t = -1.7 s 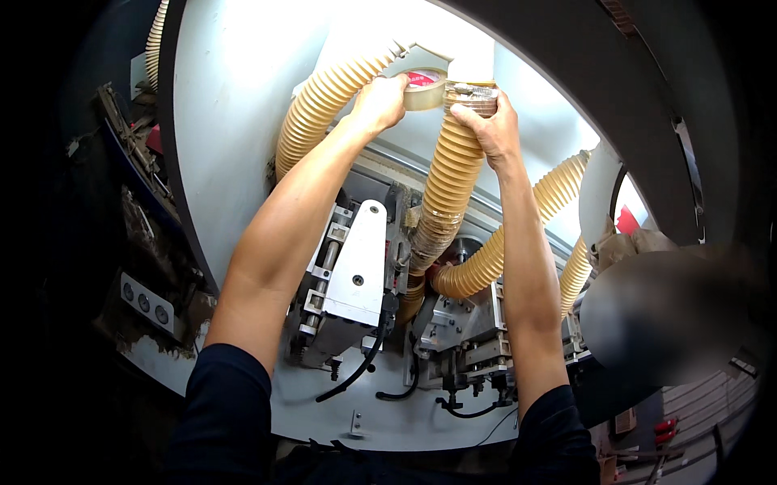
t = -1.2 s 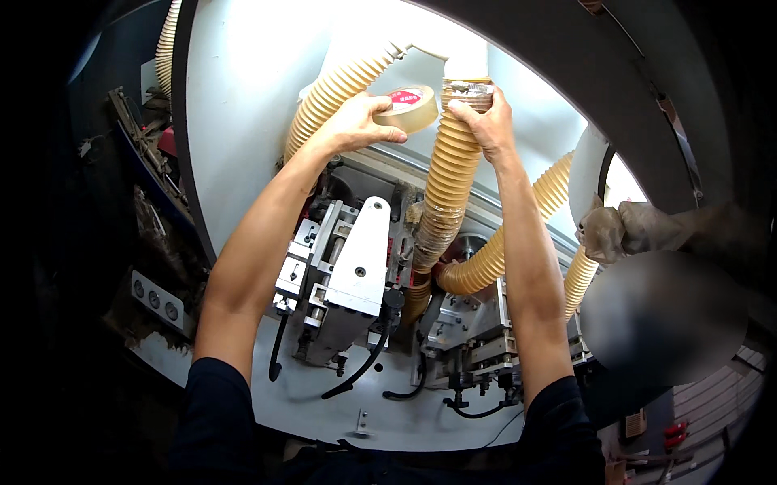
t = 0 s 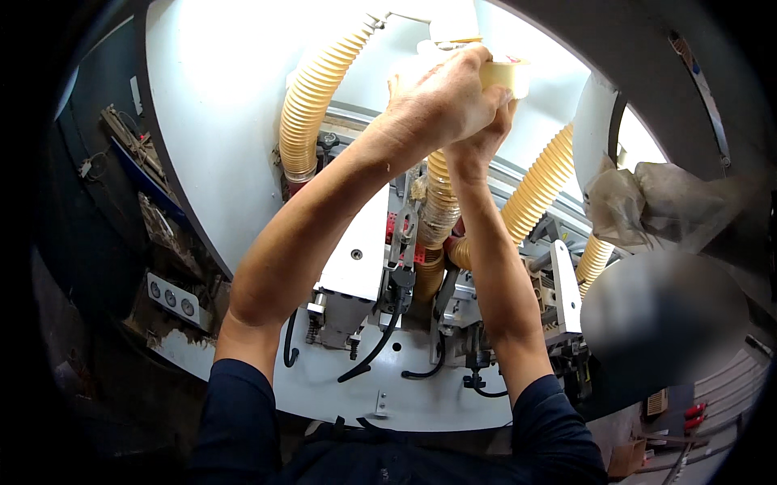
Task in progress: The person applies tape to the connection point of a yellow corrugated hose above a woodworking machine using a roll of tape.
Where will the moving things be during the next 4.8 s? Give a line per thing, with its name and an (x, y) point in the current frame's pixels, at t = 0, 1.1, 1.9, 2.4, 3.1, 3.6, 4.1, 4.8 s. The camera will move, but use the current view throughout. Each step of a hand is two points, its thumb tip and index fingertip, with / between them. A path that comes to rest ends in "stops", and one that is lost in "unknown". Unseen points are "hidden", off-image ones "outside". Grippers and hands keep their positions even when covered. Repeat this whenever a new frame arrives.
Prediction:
roll of clear packing tape: (503, 79) (526, 80) (516, 66) (510, 61) (464, 58) (433, 59) (418, 64) (455, 57)
taped yellow corrugated hose: (439, 206) (449, 191) (450, 189) (451, 190) (447, 187) (447, 187) (445, 188) (452, 194)
left hand: (501, 97)/(476, 55) (458, 76)/(467, 67) (450, 67)/(461, 66) (439, 56)/(458, 62) (438, 59)/(452, 54) (437, 71)/(440, 55) (407, 84)/(399, 59) (441, 86)/(424, 56)
right hand: (439, 96)/(474, 80) (509, 80)/(516, 71) (504, 60)/(504, 61) (501, 55)/(497, 63) (498, 51)/(482, 52) (492, 48)/(480, 61) (444, 78)/(468, 58) (463, 84)/(496, 65)

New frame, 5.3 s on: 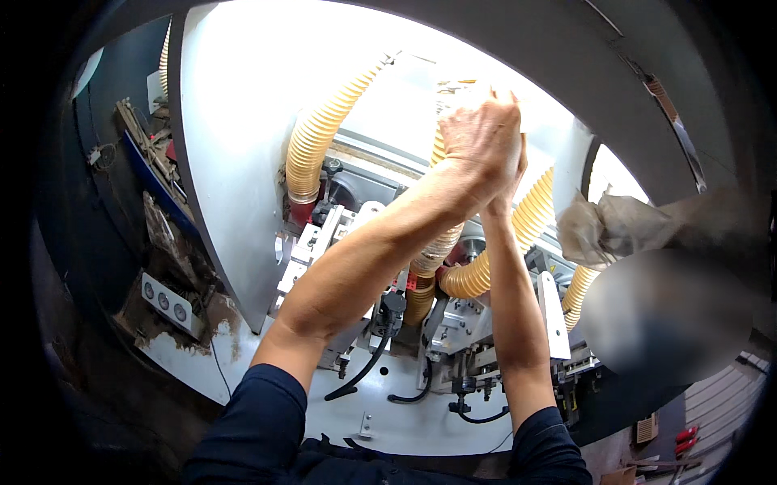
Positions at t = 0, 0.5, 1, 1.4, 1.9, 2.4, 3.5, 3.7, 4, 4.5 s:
roll of clear packing tape: (500, 107) (516, 117) (524, 103) (516, 99) (506, 91) (484, 80) (403, 125) (440, 141) (468, 137) (490, 139)
taped yellow corrugated hose: (439, 242) (439, 242) (442, 216) (442, 217) (442, 220) (441, 217) (438, 224) (434, 235) (435, 245) (435, 245)
left hand: (506, 130)/(493, 105) (488, 118)/(470, 82) (467, 100)/(469, 93) (467, 97)/(467, 91) (466, 98)/(466, 93) (461, 102)/(463, 95) (384, 148)/(385, 128) (417, 166)/(419, 143) (451, 158)/(455, 136) (450, 116)/(449, 107)
right hand: (485, 134)/(497, 125) (478, 126)/(483, 118) (493, 109)/(501, 100) (497, 98)/(499, 95) (493, 91)/(491, 94) (481, 86)/(473, 85) (462, 145)/(490, 123) (438, 174)/(465, 148) (419, 159)/(447, 134) (467, 147)/(479, 137)

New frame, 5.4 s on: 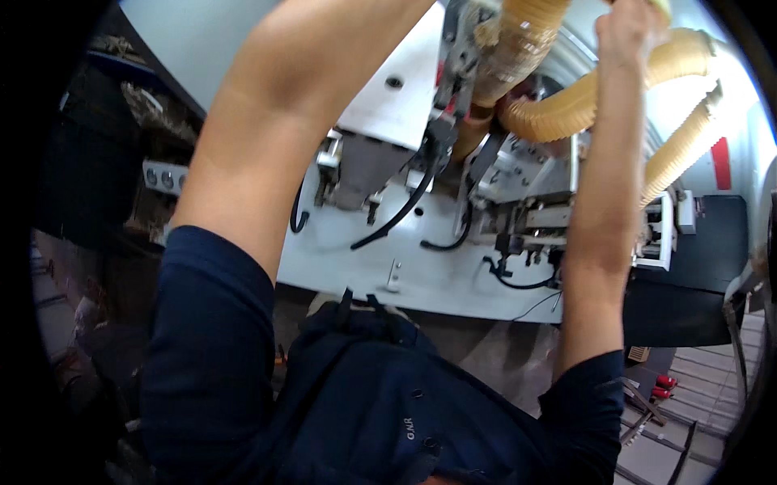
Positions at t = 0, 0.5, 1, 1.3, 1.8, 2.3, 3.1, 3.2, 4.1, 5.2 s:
roll of clear packing tape: (653, 10) hidden hidden hidden hidden hidden hidden hidden outside (517, 2)
metal hex key: hidden hidden hidden (569, 296) (569, 296) (569, 296) (564, 287) (563, 281) hidden outside

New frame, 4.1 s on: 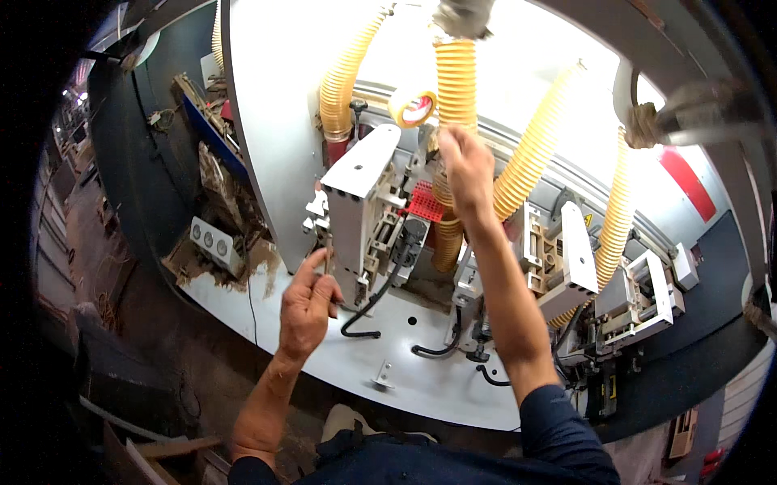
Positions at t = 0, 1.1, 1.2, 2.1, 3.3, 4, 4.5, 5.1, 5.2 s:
roll of clear packing tape: (414, 107) (439, 114) (441, 115) (430, 111) (458, 278) (407, 342) (398, 338) (364, 370) (363, 370)
taped yellow corrugated hose: (452, 188) (452, 188) (452, 188) (452, 188) (452, 188) (452, 188) (452, 188) (466, 156) (468, 160)
metal hex key: hidden (426, 67) (429, 68) (433, 61) (267, 197) (310, 331) stops
left hand: (328, 277)/(332, 255) (414, 71)/(420, 67) (419, 70)/(425, 66) (427, 64)/(433, 62) (271, 211)/(278, 216) (347, 348)/(344, 337) (398, 329)/(404, 325) (366, 357)/(371, 356) (363, 360)/(369, 360)
right hand: (447, 136)/(444, 138) (451, 63)/(447, 65) (452, 63)/(447, 66) (448, 63)/(446, 67) (495, 239)/(490, 248) (413, 336)/(412, 336) (396, 309)/(396, 309) (430, 51)/(481, 39) (443, 57)/(493, 42)

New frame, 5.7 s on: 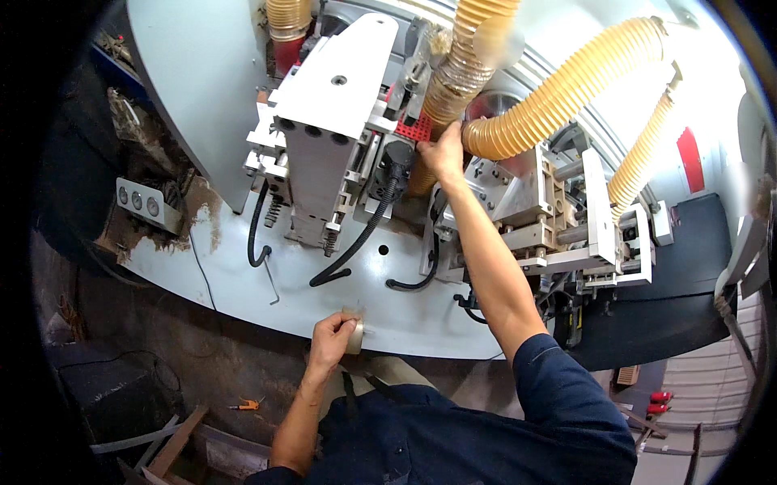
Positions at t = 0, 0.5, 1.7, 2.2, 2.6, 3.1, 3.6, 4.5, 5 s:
roll of clear packing tape: (353, 336) (352, 351) (396, 264) (383, 261) (399, 251) (403, 255) (457, 223) (493, 211) (485, 213)
taped yellow corrugated hose: (463, 70) (458, 70) (444, 102) (444, 101) (438, 102) (429, 97) (428, 89) (414, 93) (429, 102)
left hand: (350, 323)/(354, 321) (350, 346)/(352, 343) (403, 240)/(404, 238) (393, 227)/(390, 227) (428, 227)/(417, 221) (409, 273)/(396, 252) (456, 256)/(447, 218) (525, 204)/(498, 175) (454, 227)/(455, 198)
right hand: (411, 145)/(448, 118) (413, 149)/(446, 137) (460, 246)/(464, 200) (473, 263)/(457, 210) (484, 278)/(458, 218) (464, 265)/(453, 232) (459, 235)/(445, 228) (462, 262)/(448, 240) (484, 266)/(455, 249)

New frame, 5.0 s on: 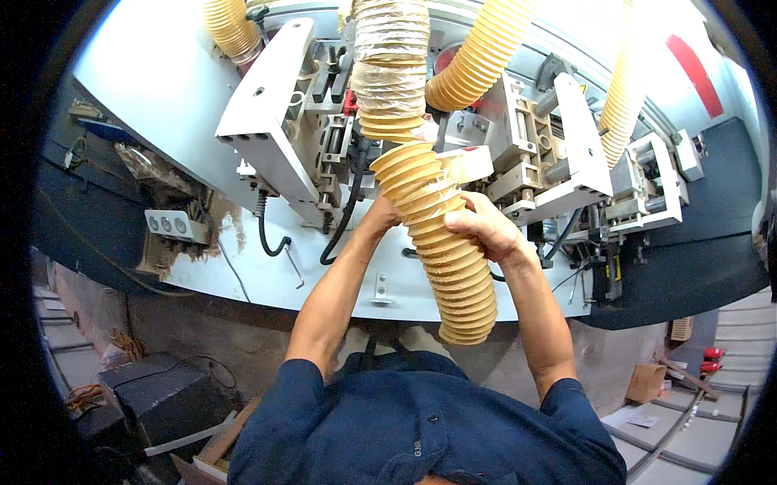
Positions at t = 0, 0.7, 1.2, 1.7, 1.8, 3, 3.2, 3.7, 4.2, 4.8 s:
roll of clear packing tape: (465, 166) (382, 182) (340, 187) (379, 185) (380, 185) (491, 164) (501, 140) (511, 146) (497, 142) (485, 136)
taped yellow corrugated hose: (391, 73) (401, 62) (399, 69) (394, 72) (397, 71) (404, 55) (418, 60) (421, 75) (413, 70) (416, 70)
left hand: (431, 185)/(433, 157) (383, 200)/(380, 172) (339, 210)/(331, 187) (368, 214)/(365, 179) (372, 215)/(366, 182) (480, 187)/(475, 152) (490, 172)/(485, 139) (511, 175)/(503, 133) (512, 165)/(495, 123) (526, 148)/(491, 133)
right hand: (449, 218)/(430, 206) (476, 196)/(441, 189) (467, 186)/(434, 187) (461, 176)/(433, 181) (461, 176)/(433, 181) (431, 189)/(424, 177) (429, 193)/(424, 175) (424, 198)/(423, 166) (415, 200)/(424, 161) (416, 195)/(434, 167)

